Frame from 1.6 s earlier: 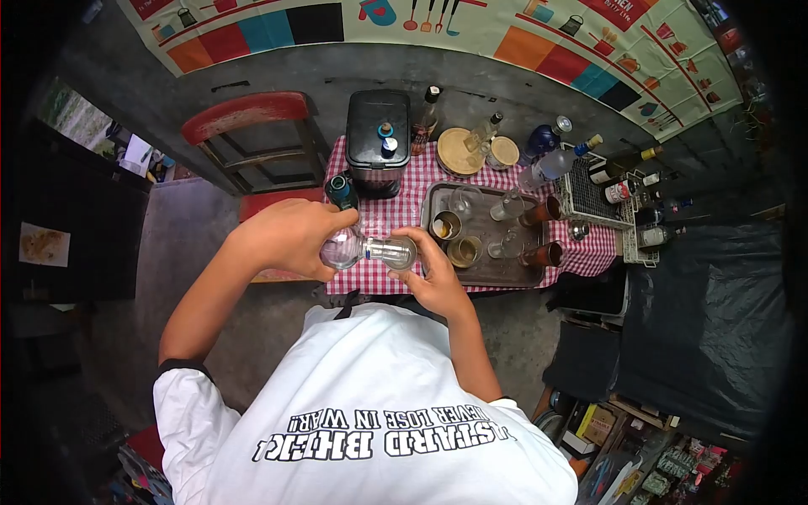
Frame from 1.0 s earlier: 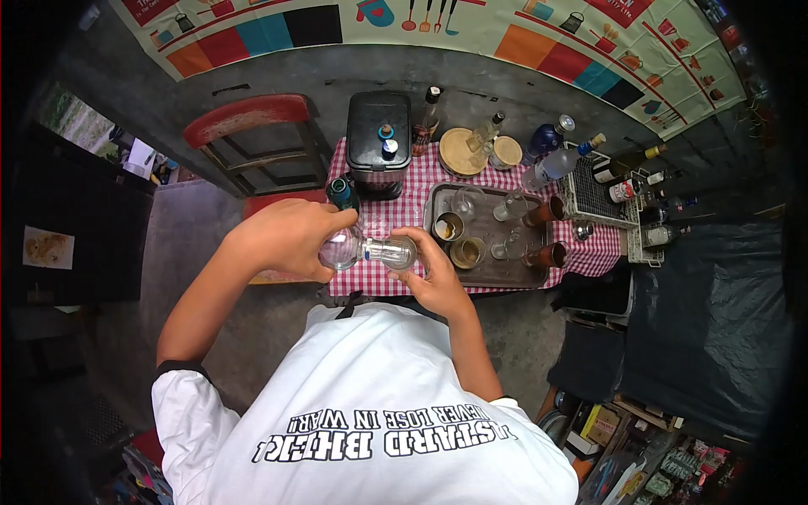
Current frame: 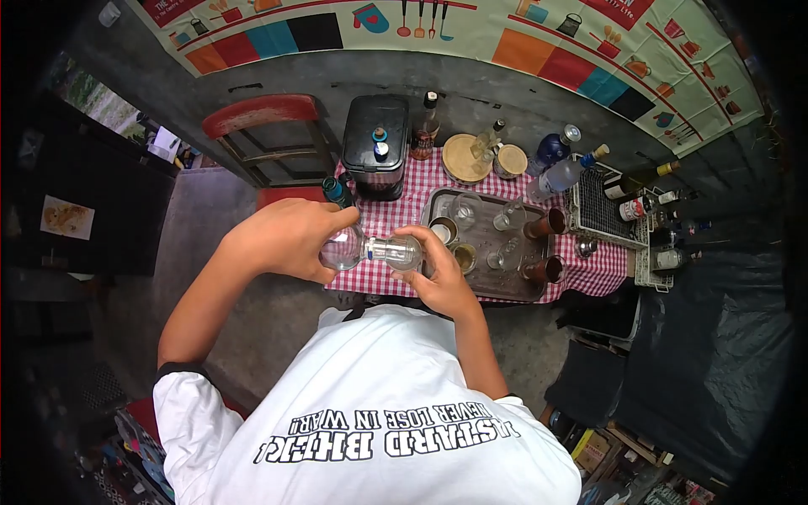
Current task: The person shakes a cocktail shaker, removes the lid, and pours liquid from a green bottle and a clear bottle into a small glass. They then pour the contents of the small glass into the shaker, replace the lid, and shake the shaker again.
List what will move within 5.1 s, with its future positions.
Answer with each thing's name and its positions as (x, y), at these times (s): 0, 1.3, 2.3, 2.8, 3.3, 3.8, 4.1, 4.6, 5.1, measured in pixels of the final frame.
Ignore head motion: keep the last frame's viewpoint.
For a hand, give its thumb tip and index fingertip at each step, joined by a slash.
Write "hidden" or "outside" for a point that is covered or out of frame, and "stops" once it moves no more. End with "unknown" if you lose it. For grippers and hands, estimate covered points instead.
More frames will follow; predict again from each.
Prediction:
small clear glass bottle: (346, 249) (386, 260) (384, 245) (384, 246) (384, 246) (383, 247) (393, 229) (398, 212) (398, 213)
clear shot glass: (405, 252) (491, 274) (470, 220) (465, 217) (462, 222) (464, 282) (461, 278) (437, 281) (392, 259)
left hand: (326, 270)/(338, 228) (404, 267)/(384, 244) (399, 252)/(378, 231) (399, 253)/(379, 231) (398, 254)/(378, 232) (393, 260)/(380, 233) (398, 243)/(393, 213) (403, 223)/(396, 191) (352, 273)/(351, 247)
right hand: (397, 276)/(396, 233) (482, 290)/(485, 256) (469, 234)/(464, 198) (464, 232)/(459, 195) (459, 236)/(459, 208) (451, 291)/(467, 271) (446, 284)/(469, 269) (423, 285)/(447, 271) (389, 270)/(396, 249)

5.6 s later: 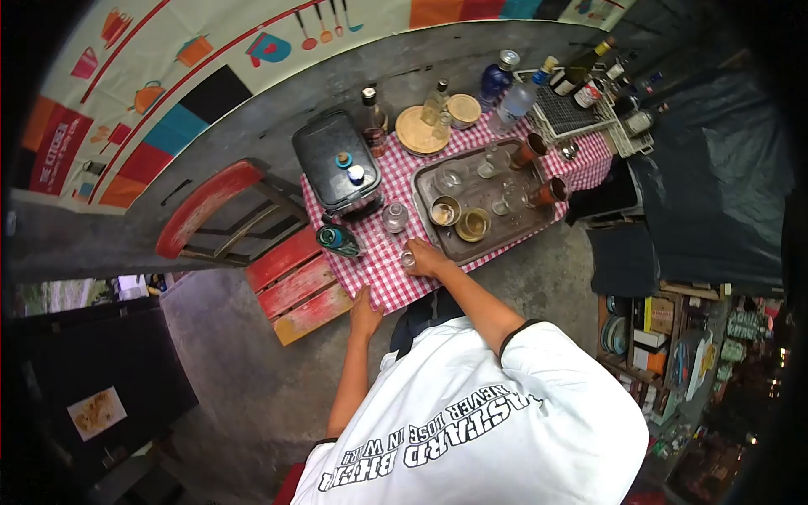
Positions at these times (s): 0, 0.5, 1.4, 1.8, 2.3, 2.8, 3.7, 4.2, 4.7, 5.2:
steel cocktail shaker cup: (444, 212) (444, 212) (444, 212) (444, 212) (444, 212) (442, 214) (443, 205) (503, 214) (566, 218) (598, 202)
steel cocktail shaker lid: (568, 150) (568, 150) (568, 150) (567, 150) (572, 153) (607, 159) (547, 206) (553, 199) (610, 196) (647, 181)
left hand: (381, 307)/(367, 285) (387, 301)/(375, 286) (487, 273)/(477, 276) (501, 270)/(492, 274) (498, 270)/(486, 271) (452, 236)/(420, 218) (461, 218)/(436, 189) (527, 235)/(489, 183) (586, 240)/(566, 186) (618, 217)/(592, 171)
right hand: (407, 274)/(405, 247) (450, 288)/(448, 269) (575, 159)/(576, 144) (565, 157)/(565, 142) (570, 153)/(574, 143) (609, 161)/(609, 147) (550, 210)/(555, 198) (559, 204)/(556, 183) (613, 203)/(605, 177) (647, 194)/(638, 157)

